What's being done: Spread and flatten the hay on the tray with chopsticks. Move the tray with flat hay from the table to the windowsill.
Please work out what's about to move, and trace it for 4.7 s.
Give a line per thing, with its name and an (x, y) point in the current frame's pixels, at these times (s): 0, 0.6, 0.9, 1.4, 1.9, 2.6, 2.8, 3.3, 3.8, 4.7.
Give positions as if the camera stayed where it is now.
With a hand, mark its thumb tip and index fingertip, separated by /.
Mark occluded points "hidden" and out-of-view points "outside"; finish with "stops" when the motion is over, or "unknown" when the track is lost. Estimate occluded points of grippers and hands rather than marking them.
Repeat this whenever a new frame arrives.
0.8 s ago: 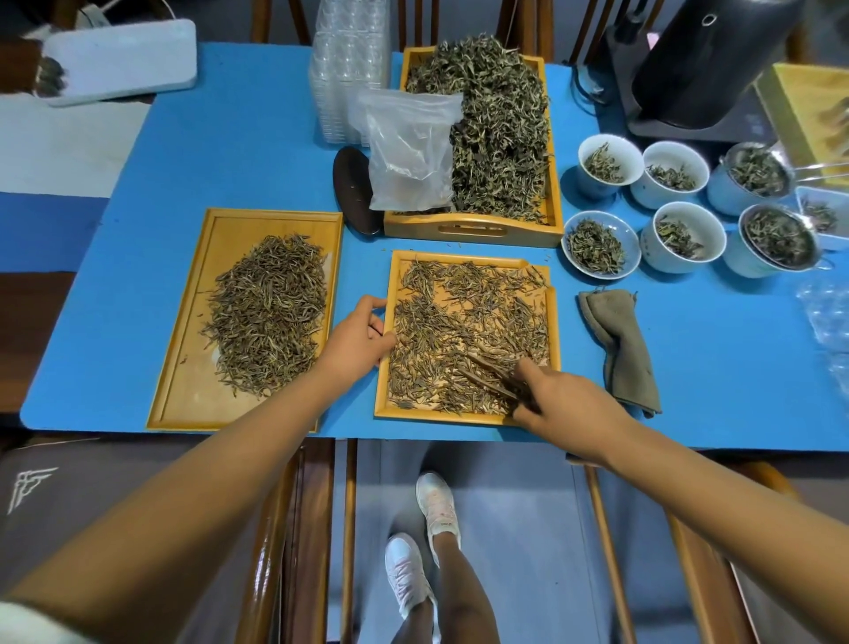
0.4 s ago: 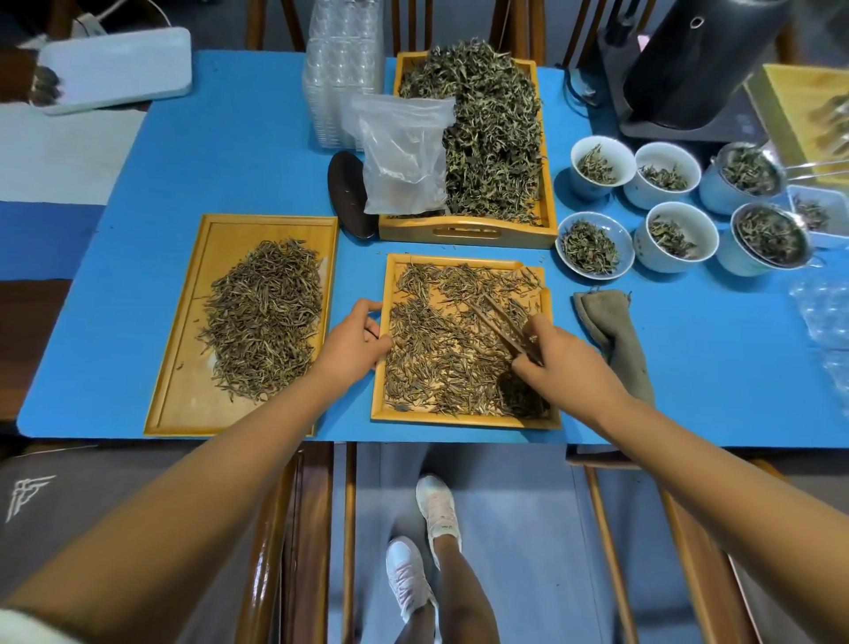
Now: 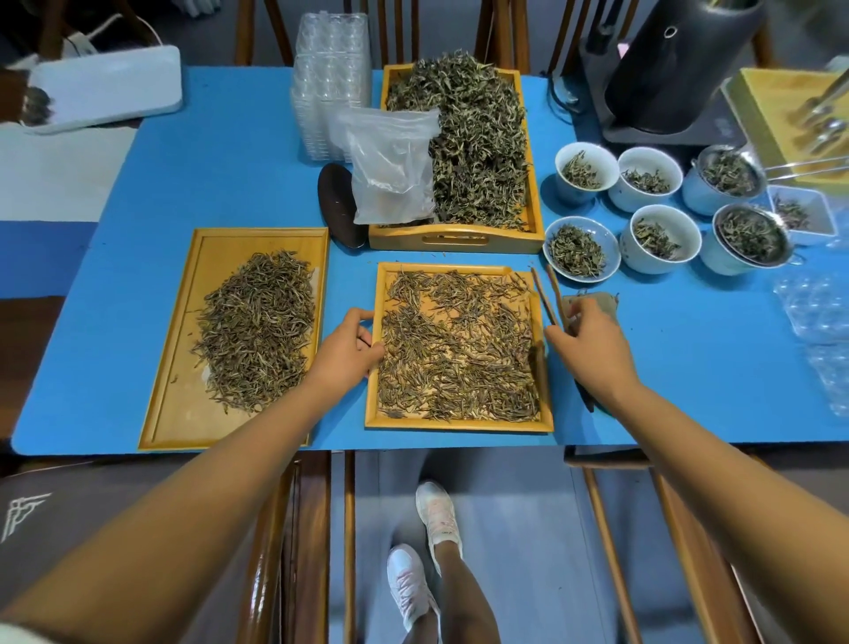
square wooden tray of flattened dried leaves: (459, 347) (458, 347) (459, 347) (458, 347) (456, 347) (459, 342) (460, 332) (398, 246) outside hidden
dark wooden chopstick tongs: (564, 335) (673, 351) (667, 352) (710, 344) (710, 344) (710, 344) (710, 344) (710, 344) hidden hidden
left hand: (381, 343)/(374, 314) (383, 343)/(374, 314) (382, 343)/(375, 315) (380, 342)/(374, 315) (375, 329)/(372, 321) (376, 320)/(374, 319) (371, 311)/(371, 310) (266, 214)/(271, 223) outside unknown
right hand: (549, 324)/(564, 315) (654, 347)/(670, 340) (647, 351)/(666, 346) (615, 311)/(625, 300) (545, 326)/(546, 333) (547, 325)/(550, 336) (549, 310)/(556, 321) (513, 195)/(518, 215) outside unknown

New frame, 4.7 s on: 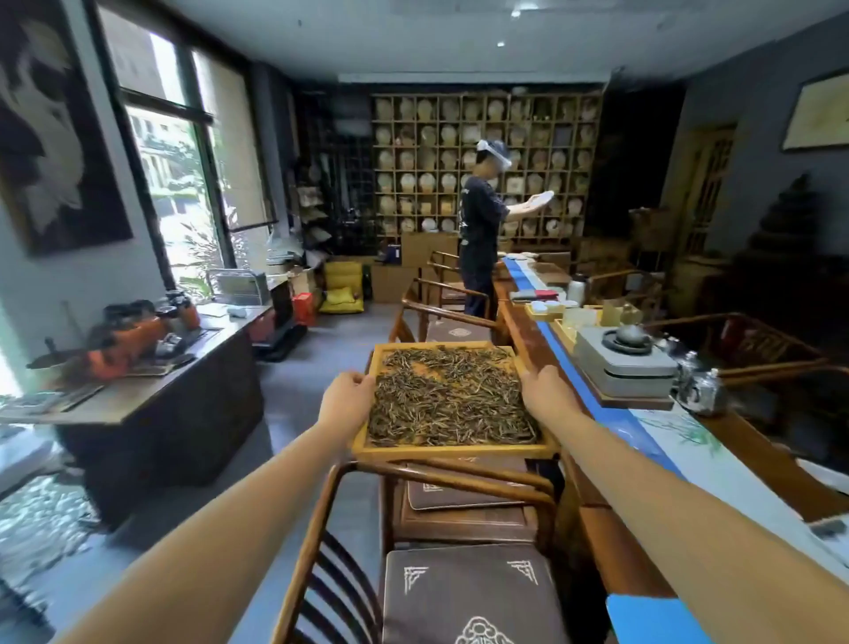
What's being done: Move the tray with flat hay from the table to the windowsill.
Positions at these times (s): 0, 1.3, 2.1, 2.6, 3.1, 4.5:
square wooden tray of flattened dried leaves: (451, 400) (128, 339) (164, 281) (135, 272) (87, 289) (119, 387)
left hand: (367, 378)/(368, 398) (52, 331)/(58, 341) (113, 276)/(118, 284) (86, 265)/(89, 272) (46, 287)/(50, 294) (86, 402)/(90, 406)
right hand: (527, 367)/(543, 377) (186, 315)/(204, 322) (200, 265)/(211, 271) (164, 255)/(173, 262) (111, 273)/(115, 277) (132, 369)/(138, 371)

